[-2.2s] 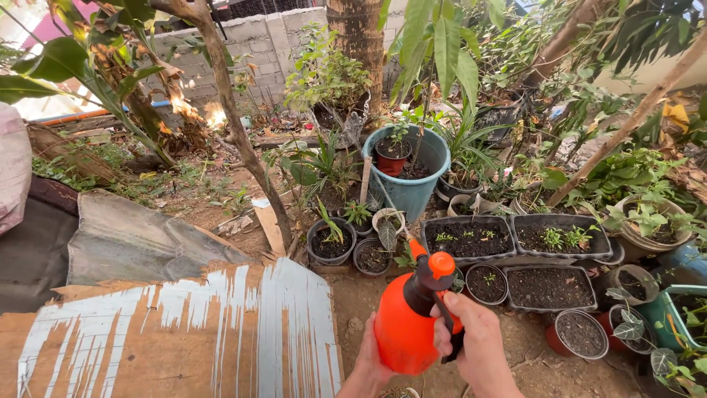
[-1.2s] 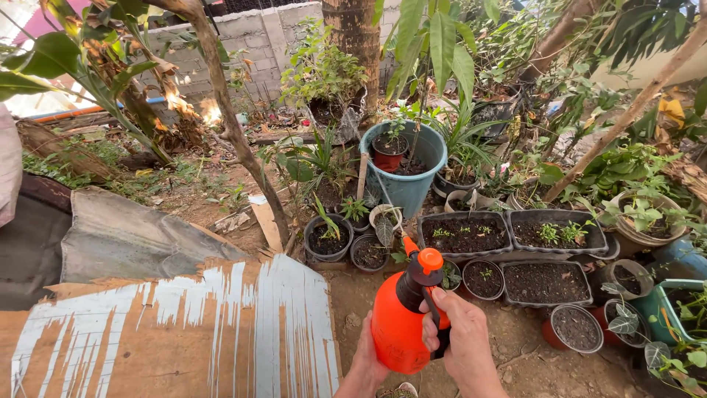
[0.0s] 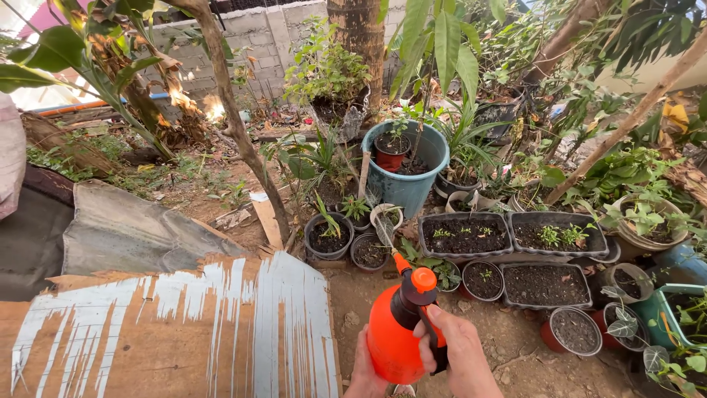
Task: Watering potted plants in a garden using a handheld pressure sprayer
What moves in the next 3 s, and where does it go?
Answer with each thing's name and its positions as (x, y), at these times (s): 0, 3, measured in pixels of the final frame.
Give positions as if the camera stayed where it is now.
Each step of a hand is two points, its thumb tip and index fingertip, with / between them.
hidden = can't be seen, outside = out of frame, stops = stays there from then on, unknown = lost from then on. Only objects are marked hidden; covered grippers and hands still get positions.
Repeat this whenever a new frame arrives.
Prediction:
orange handheld pressure sprayer: (404, 322) (427, 339)
right hand: (434, 308)/(417, 335) (456, 326)/(440, 344)

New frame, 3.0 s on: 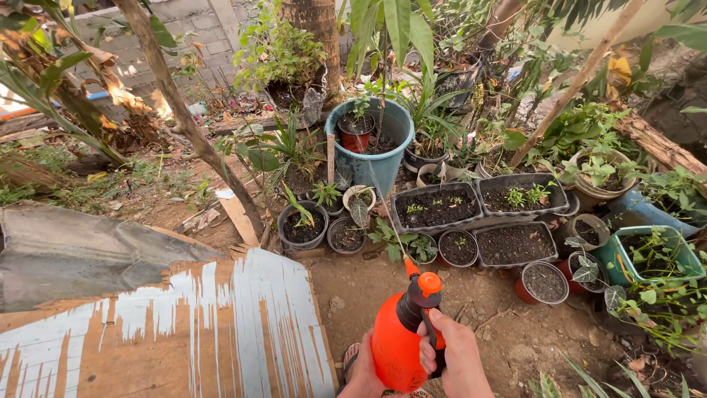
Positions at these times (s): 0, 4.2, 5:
orange handheld pressure sprayer: (408, 329) hidden (435, 306)

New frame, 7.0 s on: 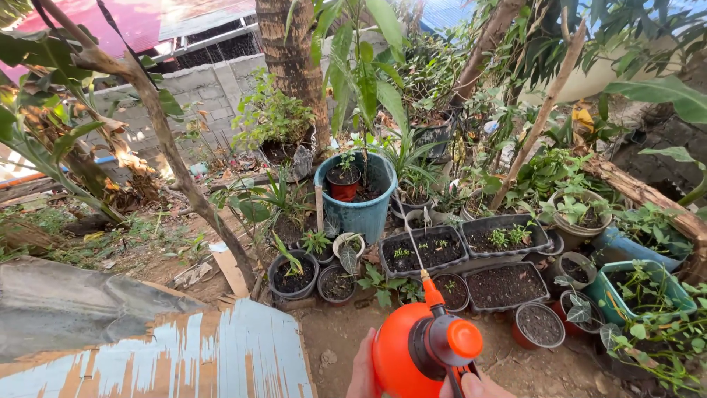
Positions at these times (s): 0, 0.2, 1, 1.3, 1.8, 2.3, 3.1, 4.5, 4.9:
orange handheld pressure sprayer: (419, 349) (422, 350) (419, 359) (419, 367) (422, 375) (424, 378) (424, 376) (427, 380) (423, 382)
left hand: (369, 328)/(367, 335) (375, 334)/(373, 339) (403, 290)/(409, 299) (415, 297)/(418, 309) (414, 302)/(426, 311) (418, 304)/(432, 311) (418, 305)/(425, 312) (420, 311)/(429, 317) (416, 312)/(425, 316)

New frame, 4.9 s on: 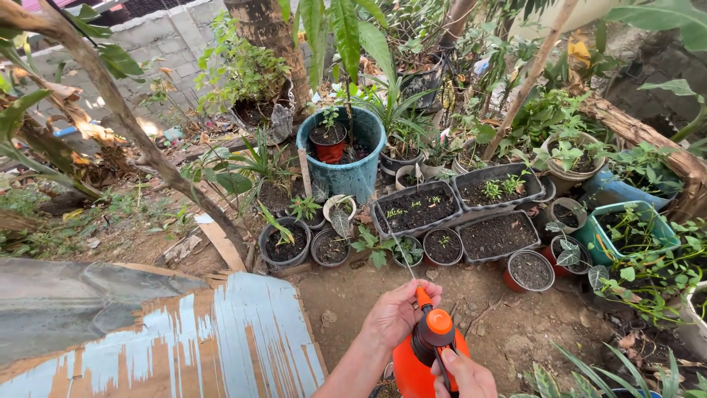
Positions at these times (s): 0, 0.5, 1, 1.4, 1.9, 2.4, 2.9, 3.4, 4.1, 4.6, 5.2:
orange handheld pressure sprayer: (428, 353) (429, 346) (431, 355) (433, 355) (438, 351) (428, 339) (427, 340) (435, 339) (437, 337) (438, 340) (438, 331)
left hand: (418, 283)/(428, 286) (407, 288)/(412, 288) (442, 311)/(439, 323) (462, 305)/(453, 316) (453, 305)/(449, 321) (453, 278)/(450, 297) (453, 280)/(450, 292) (443, 288)/(441, 303) (449, 286)/(438, 307) (453, 296)/(441, 319) (459, 286)/(444, 307)
right hand: (447, 347)/(432, 373) (446, 348)/(434, 371) (444, 351)/(435, 373) (427, 364)/(435, 336) (436, 357)/(435, 345) (425, 348)/(433, 363) (425, 358)/(422, 345) (433, 342)/(446, 359) (439, 347)/(429, 329) (439, 346)/(433, 333) (440, 335)/(445, 355)

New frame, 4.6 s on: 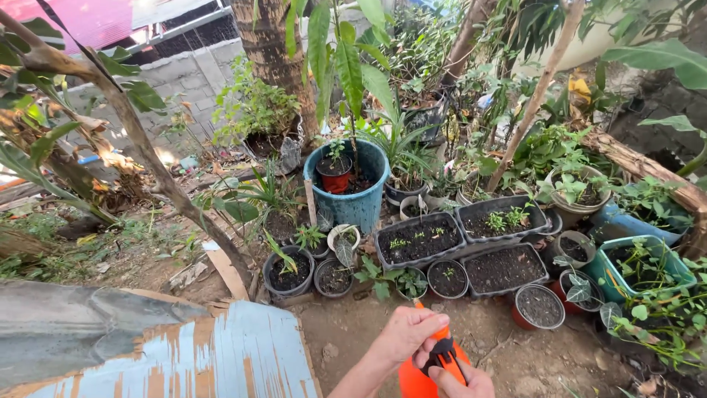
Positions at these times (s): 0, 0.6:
right hand: (434, 372)/(428, 358) (435, 359)/(440, 380)

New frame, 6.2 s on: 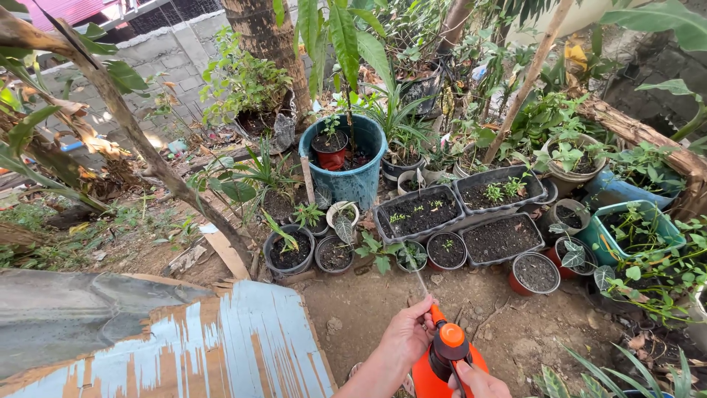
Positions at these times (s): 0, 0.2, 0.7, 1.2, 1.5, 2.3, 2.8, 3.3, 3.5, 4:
left hand: (431, 297)/(433, 300) (430, 296)/(436, 297) (427, 287)/(428, 294) (427, 285)/(428, 293) (374, 316)/(368, 312) (451, 310)/(445, 306) (447, 306)/(446, 315) (452, 298)/(452, 307) stops

